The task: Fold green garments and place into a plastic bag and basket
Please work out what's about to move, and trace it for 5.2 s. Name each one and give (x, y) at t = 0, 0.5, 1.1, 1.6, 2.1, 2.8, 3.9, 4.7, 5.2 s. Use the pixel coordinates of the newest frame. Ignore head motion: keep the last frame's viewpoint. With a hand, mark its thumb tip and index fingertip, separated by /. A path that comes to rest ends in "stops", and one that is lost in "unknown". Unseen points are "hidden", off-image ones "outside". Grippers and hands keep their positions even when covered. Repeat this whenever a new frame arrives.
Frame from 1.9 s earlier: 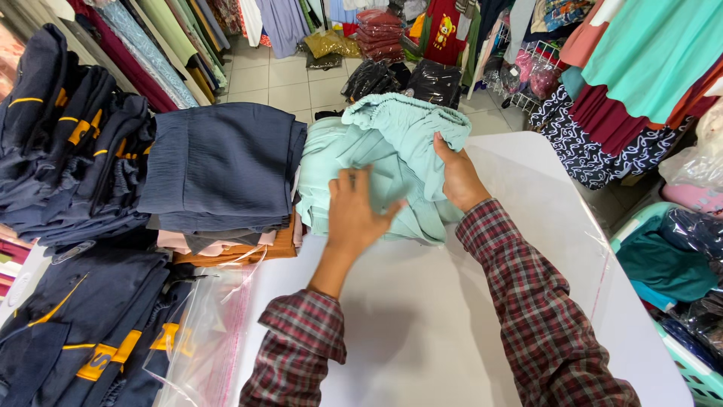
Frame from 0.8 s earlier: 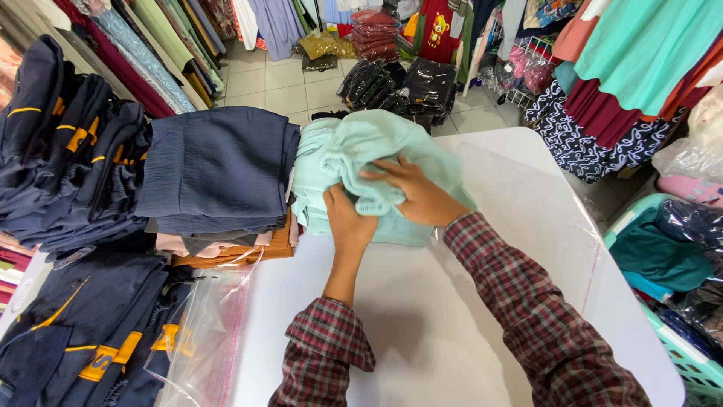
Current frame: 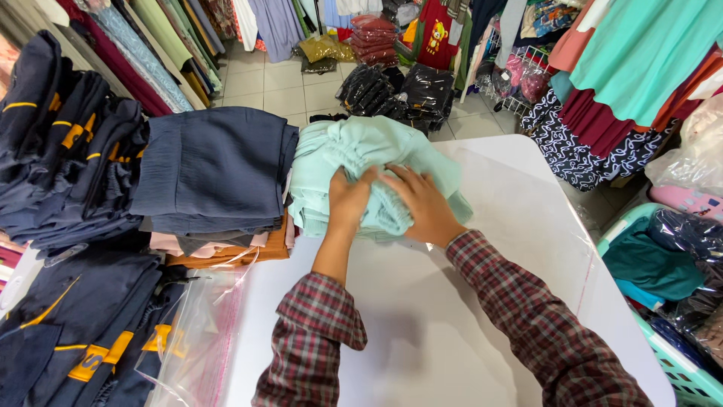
mint green elastic-waist pants: (386, 170) (384, 155) (347, 309) (336, 306) (336, 306) (333, 312) (339, 320) (336, 310) (347, 312)
left hand: (381, 159)/(347, 161) (383, 140)/(368, 135) (300, 314)/(301, 301) (295, 314)/(280, 291) (289, 310)/(264, 294) (349, 379)/(327, 328) (309, 313)/(315, 292) (303, 354)/(287, 332) (310, 267)/(308, 239)
right hand: (393, 221)/(375, 176) (402, 175)/(392, 147) outside/(315, 337) (384, 284)/(392, 267) (373, 257)/(375, 258) (400, 277)/(414, 283) (397, 319)/(404, 258) (379, 269)/(367, 268) (403, 260)/(390, 251)

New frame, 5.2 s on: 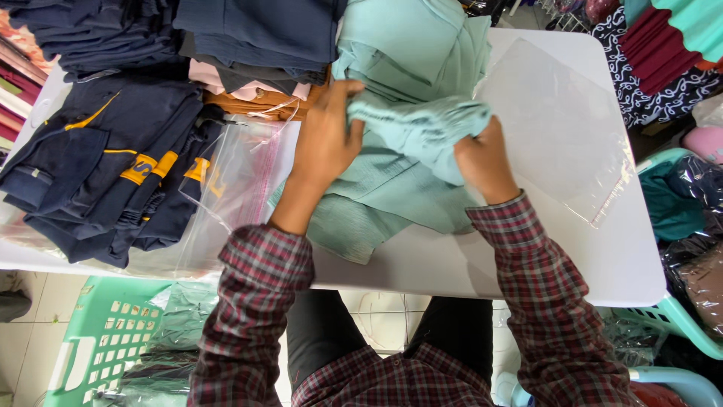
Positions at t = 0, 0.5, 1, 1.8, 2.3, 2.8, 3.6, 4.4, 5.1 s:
mint green elastic-waist pants: (390, 170) (467, 143) (437, 158) (420, 159) (415, 163) (416, 167) (457, 89) (445, 123) (487, 176)
left hand: (360, 119)/(366, 83) (465, 48)/(485, 27) (422, 68)/(434, 58) (395, 202)/(408, 200) (385, 228)/(399, 198) (370, 279)/(405, 221) (455, 109)/(468, 112) (343, 245)/(350, 234) (205, 209)/(211, 200)
right hand: (456, 126)/(444, 116) (566, 91)/(578, 78) (502, 106)/(522, 96) (506, 120)/(511, 106) (506, 119)/(512, 108) (507, 121)/(512, 109) outside (589, 20)/outside outside

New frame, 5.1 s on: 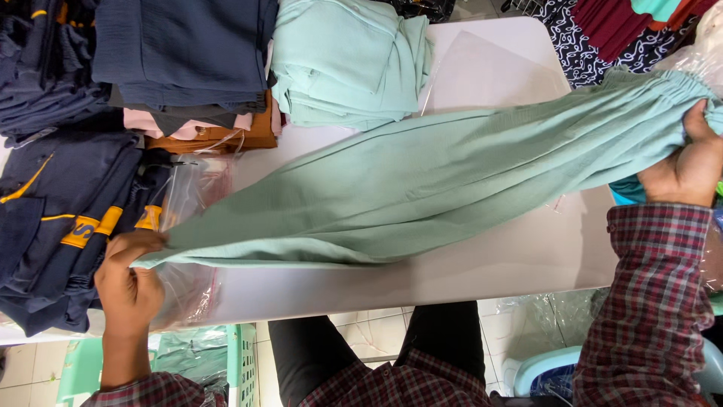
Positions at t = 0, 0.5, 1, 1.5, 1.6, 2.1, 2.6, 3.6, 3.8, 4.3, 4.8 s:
mint green elastic-waist pants: (429, 181) (409, 193) (470, 180) (471, 176) (452, 175) (395, 191) (393, 197) (371, 206) (362, 208) (367, 211) (371, 216)
left hand: (144, 261)/(153, 249) (163, 296)/(178, 285) (406, 158)/(414, 154) (460, 231)/(450, 187) (457, 230)/(448, 187) (333, 197)/(319, 186) (337, 202)/(316, 190) (315, 196)/(298, 170) (309, 209)/(283, 196) (313, 205)/(298, 196) (316, 208)/(280, 189)
right hand: (696, 100)/(676, 81) (663, 125)/(649, 97) (663, 137)/(642, 112) (646, 132)/(647, 108) (563, 137)/(598, 121) (356, 295)/(338, 248) (465, 235)/(460, 233) (412, 202)/(421, 178) (408, 213)/(441, 174) (408, 211)/(433, 177) (373, 117)/(385, 75)

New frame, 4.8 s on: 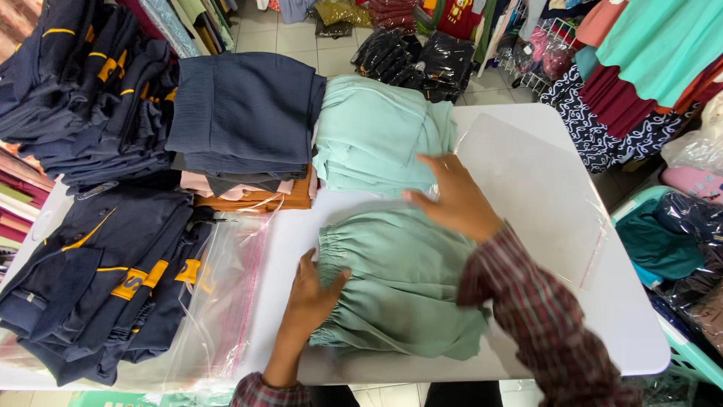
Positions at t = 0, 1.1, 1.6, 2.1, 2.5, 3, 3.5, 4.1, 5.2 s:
mint green buttoned shirt: (382, 127) (380, 128) (380, 122) (377, 104) (374, 106) (384, 126) (385, 135) stops
left hand: (347, 272)/(312, 251) (362, 109)/(371, 105) (380, 120)/(379, 102) (337, 96)/(344, 69) (348, 80)/(346, 57) (377, 150)/(379, 123) (388, 189)/(386, 151) (361, 265)/(320, 250) (353, 268)/(320, 247)
right hand: (407, 193)/(418, 156) (417, 79)/(416, 103) (390, 57)/(396, 86) (387, 53)/(402, 62) (375, 54)/(385, 45) (397, 95)/(417, 81) (402, 164)/(396, 136) (447, 240)/(456, 214) (451, 256)/(456, 237)

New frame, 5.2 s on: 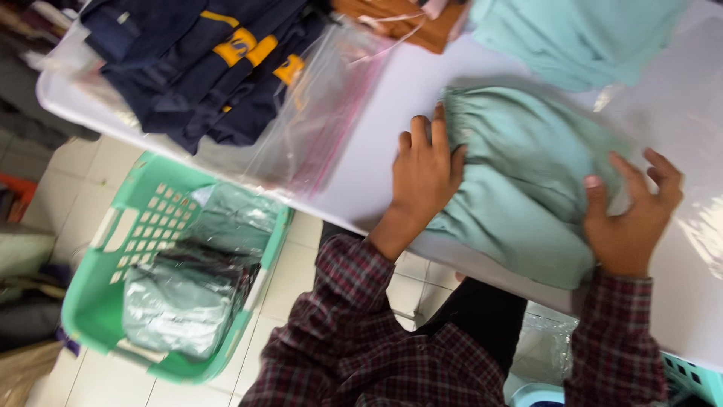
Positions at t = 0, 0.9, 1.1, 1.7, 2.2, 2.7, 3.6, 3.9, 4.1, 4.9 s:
mint green buttoned shirt: (576, 28) (576, 28) (576, 28) (576, 28) (576, 28) outside outside outside outside (555, 193)
left hand: (463, 147)/(437, 107) (501, 186)/(498, 137) (493, 207)/(499, 153) (491, 216)/(501, 151) (492, 217)/(501, 151) (492, 215)/(500, 151) (491, 213)/(501, 150) (538, 191)/(534, 139) (692, 242)/(695, 153) (453, 152)/(443, 133)
right hand: (591, 177)/(612, 157) (513, 209)/(532, 160) (497, 209)/(516, 167) (542, 145)/(551, 106) outside outside outside outside (701, 119)/outside (471, 227)/(497, 171)

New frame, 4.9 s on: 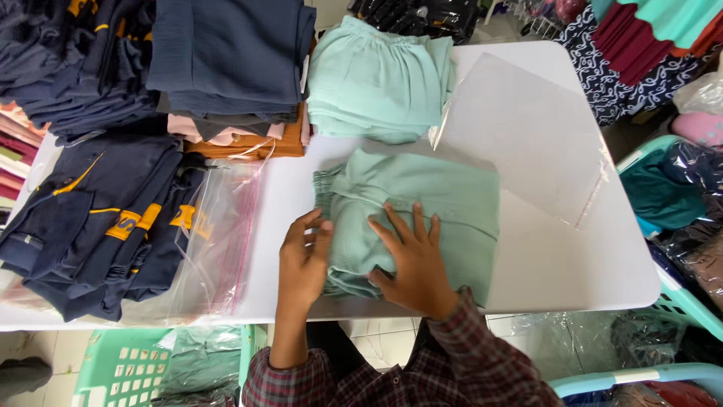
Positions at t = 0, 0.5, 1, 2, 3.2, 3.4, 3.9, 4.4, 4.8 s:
mint green elastic-waist pants: (328, 192) (328, 192) (328, 192) (328, 192) (325, 175) (381, 293) (334, 225) stops
mint green buttoned shirt: (412, 224) (414, 220) (414, 220) (414, 220) (410, 219) (396, 223) (396, 224) (402, 212) (404, 215)
left hand: (325, 224)/(317, 211) (405, 236)/(392, 204) (403, 238)/(392, 203) (389, 255)/(377, 215) (365, 198)/(355, 179) (352, 205)/(332, 196) (349, 217)/(305, 200) (386, 244)/(382, 218) (449, 281)/(449, 261)
right hand: (373, 273)/(369, 223) (414, 261)/(420, 217) (502, 177)/(488, 141) (441, 233)/(446, 201) (479, 214)/(498, 184) (451, 218)/(464, 192) (459, 226)/(475, 201) (432, 208)/(431, 188) (427, 221)/(431, 194)

